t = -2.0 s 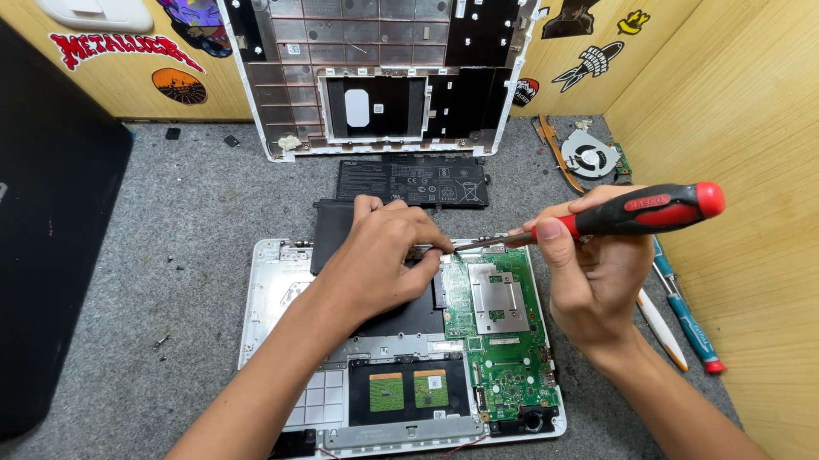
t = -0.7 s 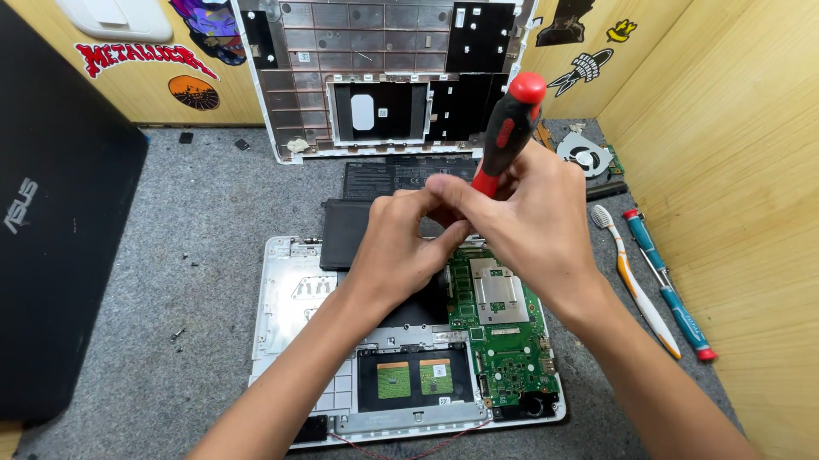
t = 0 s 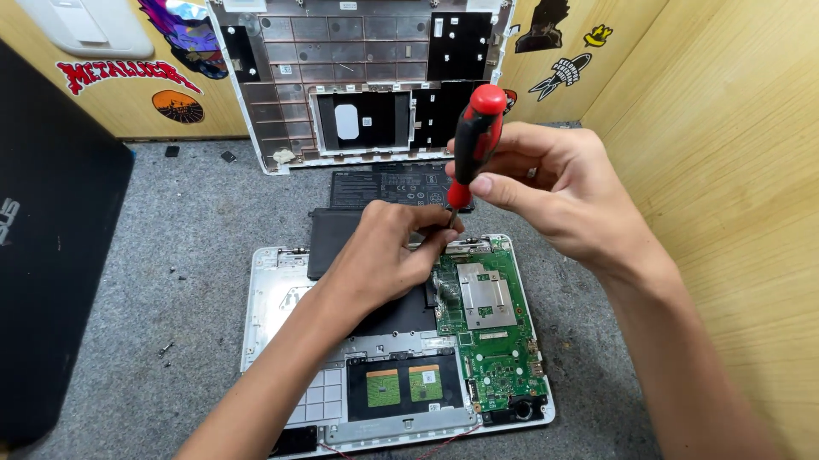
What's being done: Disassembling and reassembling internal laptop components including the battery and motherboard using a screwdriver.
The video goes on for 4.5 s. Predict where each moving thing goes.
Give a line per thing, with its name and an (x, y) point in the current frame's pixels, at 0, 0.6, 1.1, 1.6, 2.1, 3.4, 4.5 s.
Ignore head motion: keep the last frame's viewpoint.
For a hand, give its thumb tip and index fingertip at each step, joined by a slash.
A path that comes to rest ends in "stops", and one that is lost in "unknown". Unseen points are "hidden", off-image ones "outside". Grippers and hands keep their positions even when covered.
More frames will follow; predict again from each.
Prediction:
red and black screwdriver: (472, 153) (487, 156) (513, 151) (513, 146) (628, 177) (623, 207) (632, 234)
tiny screw: hidden hidden hidden hidden hidden (446, 226) (442, 285)
left hand: (449, 234)/(463, 235) (469, 233)/(475, 236) (477, 225)/(458, 248) (439, 222)/(466, 205) (112, 295)/(138, 266) (425, 241)/(430, 263) (447, 292)/(440, 289)
right hand: (469, 187)/(453, 150) (462, 192)/(452, 145) (442, 186)/(480, 186) (449, 172)/(499, 194) (599, 161)/(598, 179) (598, 209)/(593, 206) (597, 234)/(599, 233)

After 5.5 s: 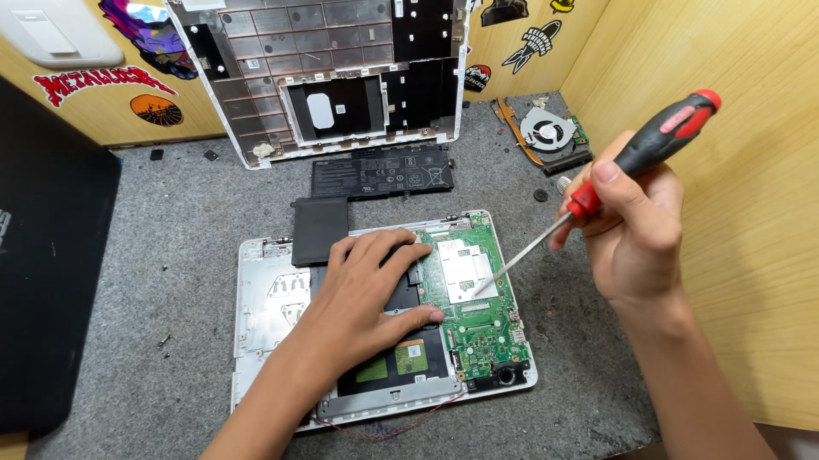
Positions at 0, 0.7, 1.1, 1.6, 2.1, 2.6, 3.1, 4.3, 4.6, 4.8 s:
red and black screwdriver: (622, 169) (555, 217) (544, 222) (545, 230) (494, 261) (505, 297) (498, 281) (493, 281) (497, 287) (476, 254)
open white laptop chassis with green motherboard: (381, 317) (352, 284) stops
tiny screw: (473, 296) (441, 339) (437, 337) (438, 338) hidden hidden hidden hidden hidden hidden
left hand: (442, 315)/(429, 252) (432, 321)/(429, 261) (435, 323)/(433, 262) (434, 336)/(443, 278) (454, 335)/(451, 331) (454, 340)/(454, 347) (459, 338)/(459, 341) (463, 327)/(463, 336) (454, 336)/(443, 333) (449, 326)/(447, 324)
right hand: (599, 168)/(596, 190) (515, 233)/(528, 244) (501, 238)/(518, 244) (500, 248)/(515, 252) (472, 324)/(463, 259) (490, 345)/(439, 268) (457, 338)/(453, 307) (447, 352)/(463, 288) (447, 347)/(491, 298) (486, 332)/(433, 262)

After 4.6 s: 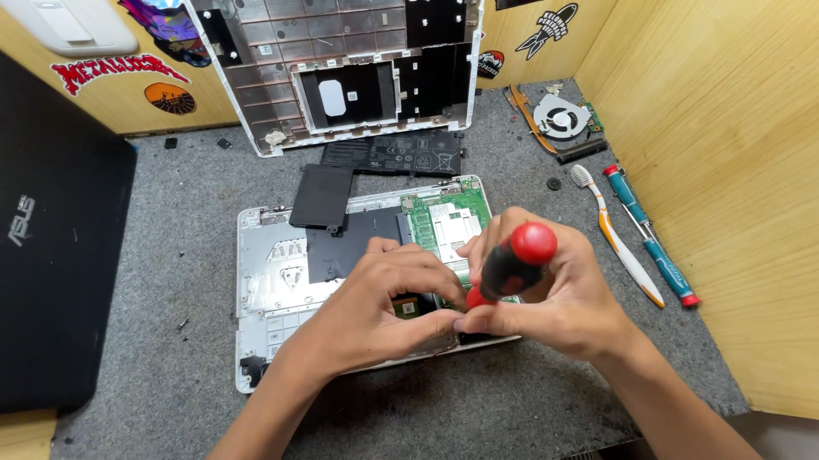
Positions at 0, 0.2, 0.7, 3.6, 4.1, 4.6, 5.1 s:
red and black screwdriver: (505, 271) (484, 238) (492, 235) (557, 207) (563, 203) (553, 214) (549, 216)
left hand: (468, 322)/(458, 321) (463, 314)/(461, 313) (477, 314)/(487, 315) unknown
right hand: (459, 327)/(500, 281) (493, 308)/(445, 248) (478, 286)/(461, 267) (512, 227)/(507, 216) (522, 217)/(519, 215) (525, 220)/(525, 216) (515, 230)/(513, 224)

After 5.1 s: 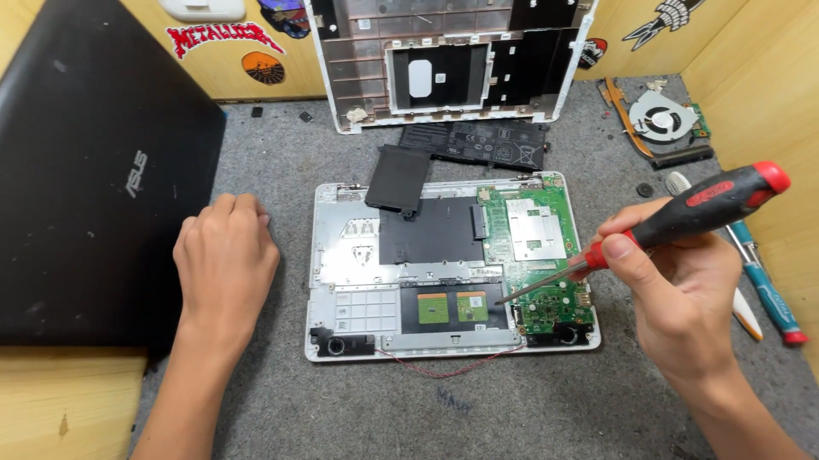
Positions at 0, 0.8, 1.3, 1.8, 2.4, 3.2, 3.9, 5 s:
red and black screwdriver: (655, 230) (763, 236) (761, 253) (720, 313) (766, 237) (798, 197) (732, 216) (725, 227)
tiny screw: hidden (515, 255) (506, 250) (496, 249) (512, 249) (599, 285) (592, 315) (595, 315)
left hand: (260, 219)/(255, 223) (490, 240)/(501, 262) (492, 243)/(493, 269) (484, 244)/(491, 269) (476, 237)/(505, 235) (500, 278)/(503, 235) (488, 275)/(496, 244) (489, 275)/(497, 244)
right hand: (612, 240)/(609, 233) (715, 226)/(714, 220) (702, 253)/(712, 234) (650, 303)/(683, 282) (725, 233)/(727, 222) (737, 198)/(735, 200) (668, 228)/(675, 228) (655, 240)/(666, 239)

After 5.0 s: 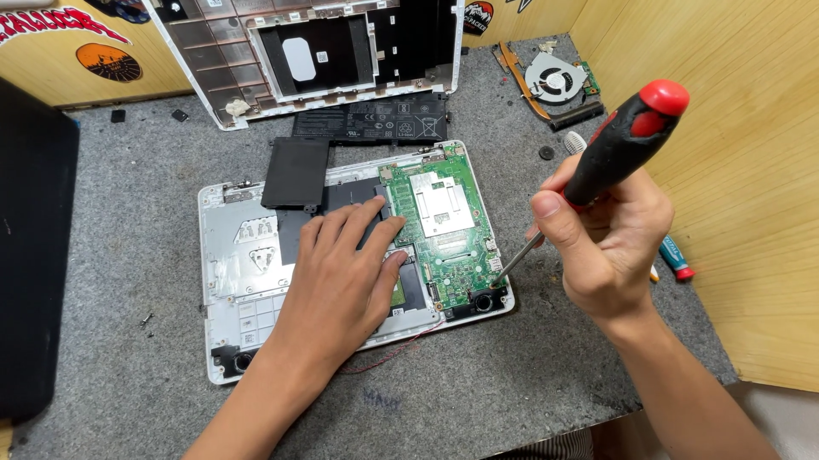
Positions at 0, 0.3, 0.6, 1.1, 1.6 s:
red and black screwdriver: (598, 172) (586, 171) (591, 217) (584, 199) (587, 228)
left hand: (400, 257)/(403, 224) (438, 270)/(431, 237) (514, 279)/(515, 272) (524, 282)/(507, 276) (519, 285)/(511, 279)
right hand: (539, 195)/(551, 193) (524, 201)/(544, 201) (491, 242)/(552, 242) (518, 253)/(532, 239) (535, 292)/(546, 224)

